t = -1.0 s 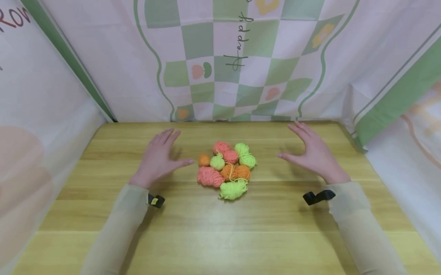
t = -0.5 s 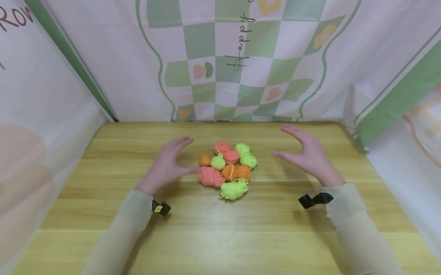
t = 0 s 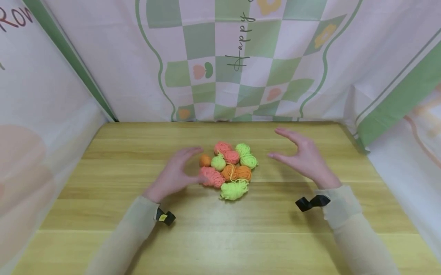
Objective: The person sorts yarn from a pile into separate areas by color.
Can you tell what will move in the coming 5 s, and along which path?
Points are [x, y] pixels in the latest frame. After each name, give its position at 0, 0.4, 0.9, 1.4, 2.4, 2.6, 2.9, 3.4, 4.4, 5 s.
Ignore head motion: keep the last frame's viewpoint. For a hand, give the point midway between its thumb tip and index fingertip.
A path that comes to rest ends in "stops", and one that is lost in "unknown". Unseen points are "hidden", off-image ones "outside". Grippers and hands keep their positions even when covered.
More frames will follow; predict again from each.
lime green yarn skein: [246, 156] [246, 156] [246, 156] [246, 156] [246, 153] [249, 153] [255, 152] [269, 150] [303, 147] [310, 143]
left hand: [215, 164] [226, 172] [239, 181] [245, 189] [246, 193] stops
right hand: [282, 143] [277, 146] [268, 151] [262, 155] [257, 156] [260, 155] [266, 154] [280, 151] [314, 148] [322, 143]

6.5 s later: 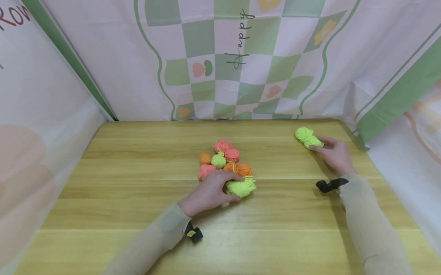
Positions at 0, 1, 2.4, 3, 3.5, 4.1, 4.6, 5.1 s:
lime green yarn skein with loose strand: [241, 186] [263, 179] [269, 145] [273, 130] [274, 124] [280, 137] [280, 147] [286, 142]
left hand: [251, 190] [273, 183] [279, 148] [284, 133] [284, 127] [289, 139] [291, 149] [294, 147]

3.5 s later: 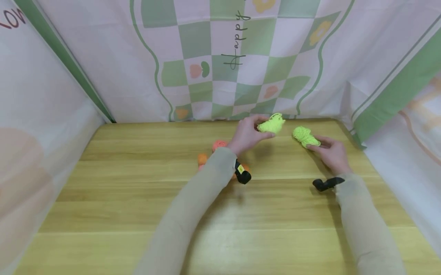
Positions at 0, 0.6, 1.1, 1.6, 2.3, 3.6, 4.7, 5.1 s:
lime green yarn skein with loose strand: [271, 125] [277, 137] [278, 147] [284, 142] stops
left hand: [281, 127] [287, 139] [289, 149] [291, 147] [294, 142] [260, 110] [232, 124] [227, 133]

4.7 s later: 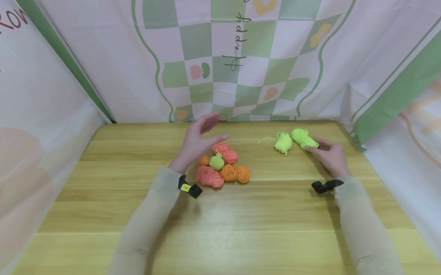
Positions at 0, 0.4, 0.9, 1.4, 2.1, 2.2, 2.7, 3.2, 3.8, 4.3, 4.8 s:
small lime green yarn ball: [216, 163] [216, 163] [216, 163] [216, 163] [216, 162] [216, 162] [217, 158] [217, 154] [217, 151] [218, 150] [226, 150]
left hand: [233, 125] [227, 134] [226, 150] [227, 158] [228, 162] [229, 163] [228, 159] [228, 155] [227, 152] [228, 151] [236, 150]

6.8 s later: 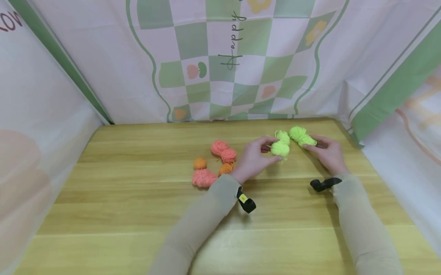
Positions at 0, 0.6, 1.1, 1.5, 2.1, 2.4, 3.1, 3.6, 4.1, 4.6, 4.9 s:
small lime green yarn ball: [280, 149] [293, 141] [294, 145] [291, 151] [288, 152] [290, 151] stops
left hand: [290, 149] [301, 141] [303, 145] [300, 151] [298, 153] [297, 152] [300, 148] [295, 129] [281, 116] [263, 110] [246, 116]
right hand: [316, 140] [316, 140] [317, 141] [316, 141] [316, 140] [316, 140] [316, 141] [317, 140] [319, 138] [319, 130] [313, 127]

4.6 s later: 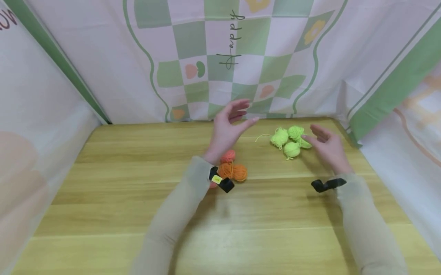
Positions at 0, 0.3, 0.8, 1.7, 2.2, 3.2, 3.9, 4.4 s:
left hand: [262, 110] [245, 116] [221, 122] [204, 138] [203, 147] [211, 158] stops
right hand: [318, 130] [311, 127] [296, 130] [274, 142] [263, 153] [249, 171] stops

